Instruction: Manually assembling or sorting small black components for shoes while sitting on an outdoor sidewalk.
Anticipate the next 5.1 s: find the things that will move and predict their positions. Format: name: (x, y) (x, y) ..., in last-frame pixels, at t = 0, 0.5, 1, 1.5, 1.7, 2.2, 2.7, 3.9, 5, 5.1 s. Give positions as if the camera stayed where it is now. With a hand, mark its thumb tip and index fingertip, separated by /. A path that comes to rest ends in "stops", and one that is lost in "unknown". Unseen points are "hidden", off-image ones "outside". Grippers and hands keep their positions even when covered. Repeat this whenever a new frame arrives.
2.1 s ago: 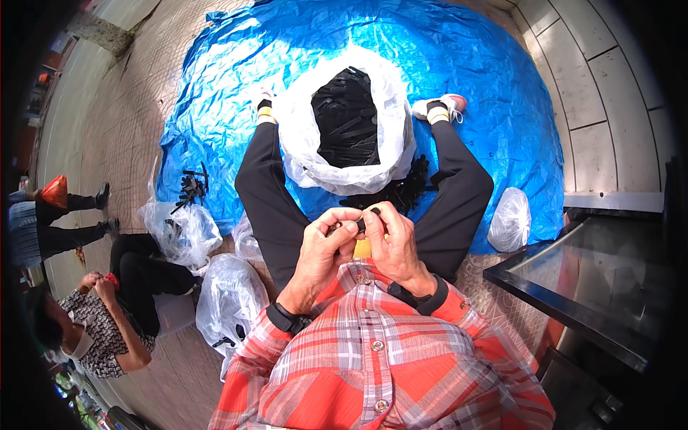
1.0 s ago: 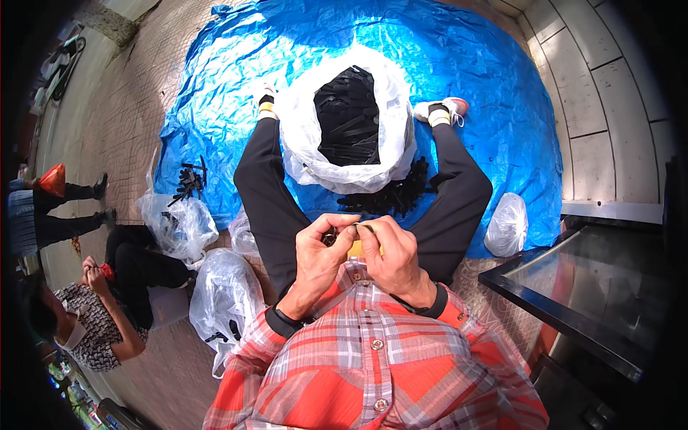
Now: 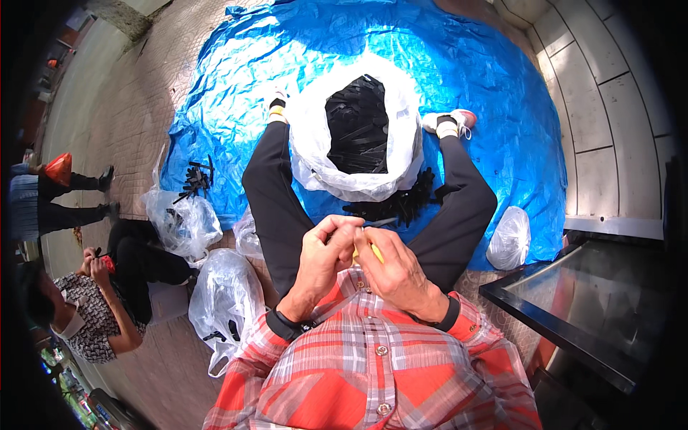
black shoe strap: (359, 229) (365, 204) (336, 220) (341, 225) (318, 223) (347, 229) (354, 237) (356, 248) (362, 248) (363, 246)
handful of small metal buckles: (335, 225) (337, 215) (312, 226) (311, 230) (293, 230) (316, 232) (330, 242) hidden hidden hidden
left hand: (348, 225)/(356, 223) (334, 212)/(344, 204) (341, 225)/(341, 206) (338, 233)/(339, 217) (318, 231)/(318, 215) (342, 238)/(343, 222) (358, 245)/(357, 237) (368, 255)/(370, 235) (362, 234)/(362, 240) (363, 235)/(362, 240)
right hand: (368, 255)/(367, 231) (487, 303)/(468, 269) (382, 204)/(377, 194) (367, 225)/(362, 206) (393, 253)/(385, 249) (377, 224)/(370, 213) (358, 232)/(355, 233) (371, 245)/(370, 239) (370, 245)/(375, 249) (370, 246)/(375, 250)

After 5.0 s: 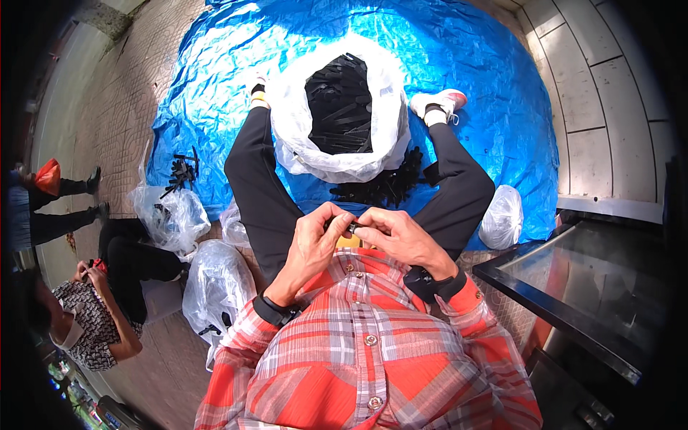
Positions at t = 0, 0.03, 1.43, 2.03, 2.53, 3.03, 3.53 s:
black shoe strap: hidden hidden hidden (367, 186) (349, 218) (350, 219) (341, 224)
handful of small metal buckles: hidden hidden (300, 217) (326, 207) (326, 217) (321, 225) (321, 227)
left hand: (350, 215)/(351, 221) (351, 216)/(351, 221) (303, 198)/(314, 200) (328, 187)/(339, 178) (338, 191)/(348, 188) (334, 201)/(343, 199) (350, 235)/(355, 218)
right hand: (359, 226)/(365, 230) (359, 227)/(365, 231) (348, 127)/(341, 119) (378, 200)/(369, 177) (356, 228)/(350, 218) (360, 228)/(351, 220) (359, 230)/(352, 212)

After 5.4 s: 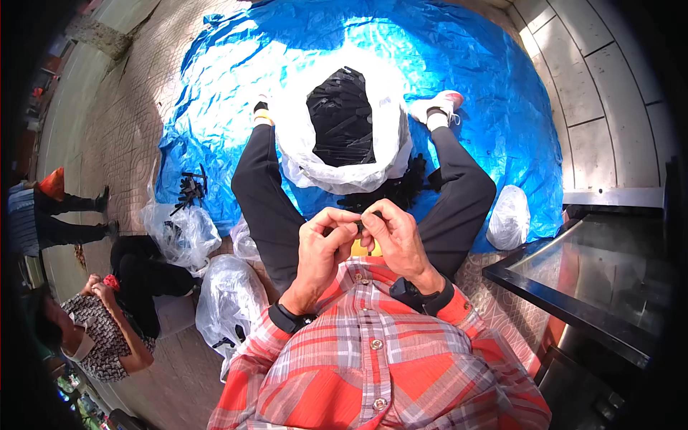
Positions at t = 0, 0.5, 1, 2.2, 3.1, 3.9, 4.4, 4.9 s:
black shoe strap: (361, 225) (365, 223) (357, 225) (353, 231) (350, 239) (363, 222) (425, 173) hidden
left hand: (352, 226)/(354, 220) (355, 226)/(359, 220) (358, 225)/(361, 219) (359, 241)/(357, 226) (370, 253)/(367, 236) (365, 218)/(357, 231) (340, 225)/(346, 218) (320, 229)/(323, 222)
right hand: (365, 217)/(364, 223) (373, 214)/(366, 223) (364, 231)/(366, 227) (366, 229)/(360, 227) (363, 235)/(367, 237) (369, 227)/(373, 236) (429, 174)/(433, 173) (344, 133)/(338, 127)

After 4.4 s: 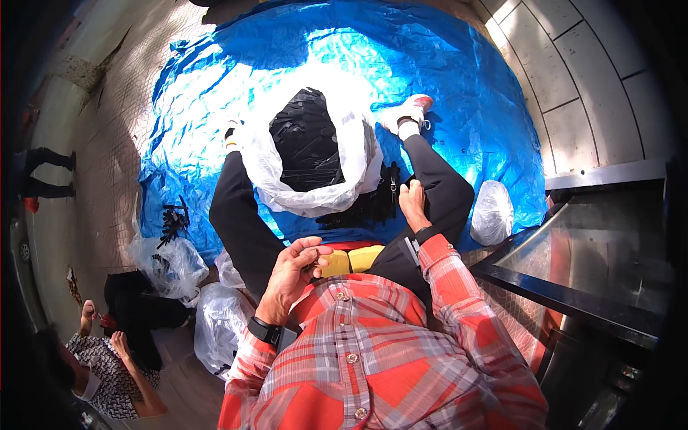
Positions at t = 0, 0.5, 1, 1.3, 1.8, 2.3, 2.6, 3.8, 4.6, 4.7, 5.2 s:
black shoe strap: hidden hidden (333, 176) (342, 212) (330, 243) (321, 251) (318, 253) (309, 272) (321, 240) (322, 242) (328, 246)
handful of small metal buckles: hidden (296, 259) (300, 233) (307, 236) (306, 246) hidden hidden (289, 279) (292, 262) stops
left hand: (312, 251)/(317, 243) (293, 258)/(295, 251) (296, 236)/(299, 224) (305, 237)/(308, 222) (307, 244)/(310, 231) (296, 245)/(305, 238) (293, 251)/(299, 238) (320, 272)/(314, 262) (316, 252)/(308, 246) (313, 253)/(307, 249) (316, 251)/(318, 248)
right hand: (398, 183)/(402, 181) (307, 157)/(300, 152) (344, 193)/(338, 183) (358, 232)/(344, 209) (345, 249)/(335, 234) (334, 255)/(324, 246) (332, 257)/(322, 248) (324, 267)/(324, 265) (321, 234)/(320, 241) (323, 235)/(321, 243) (328, 240)/(327, 247)

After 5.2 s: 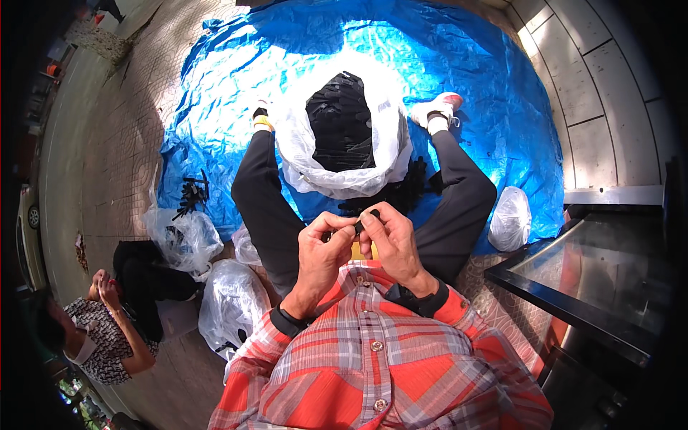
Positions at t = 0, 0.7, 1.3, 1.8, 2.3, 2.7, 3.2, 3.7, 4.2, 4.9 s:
black shoe strap: (362, 224) (365, 229) (365, 230) (363, 229) (354, 226) (357, 228) (354, 231) (357, 244) (344, 235) (352, 237)
left hand: (349, 228)/(351, 224) (354, 236)/(352, 230) (353, 236)/(354, 231) (353, 233)/(356, 229) (345, 228)/(349, 221) (342, 231)/(350, 222) (339, 230)/(345, 218) (347, 240)/(345, 248) (349, 243)/(349, 231) (362, 244)/(358, 231)
right hand: (364, 217)/(361, 225) (367, 220)/(364, 231) (366, 221)/(364, 231) (365, 223)/(360, 229) (357, 244)/(356, 229) (366, 236)/(368, 218) (369, 234)/(367, 233) (372, 246)/(371, 245) (360, 239)/(353, 239) (367, 234)/(370, 225)

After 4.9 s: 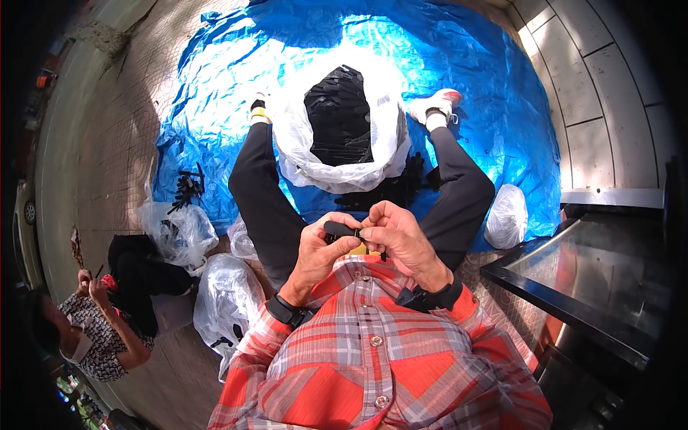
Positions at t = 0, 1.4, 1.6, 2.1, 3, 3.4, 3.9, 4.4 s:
black shoe strap: (349, 232) (420, 185) hidden hidden hidden hidden hidden hidden
black shoe strap: hidden hidden hidden hidden (350, 122) (370, 196) (352, 225) (349, 226)
handful of small metal buckles: hidden hidden hidden (315, 240) (313, 209) (325, 210) (326, 224) (322, 226)
left hand: (360, 239)/(356, 226) (338, 232)/(344, 221) (336, 229)/(338, 223) (310, 230)/(320, 228) (322, 210)/(323, 193) (331, 207)/(338, 193) (329, 210)/(335, 212) (327, 222)/(334, 210)
right hand: (365, 229)/(368, 220) (420, 191)/(418, 188) (413, 159)/(416, 149) (309, 156)/(306, 139) (349, 139)/(355, 117) (372, 215)/(372, 190) (361, 236)/(355, 224) (358, 239)/(352, 226)

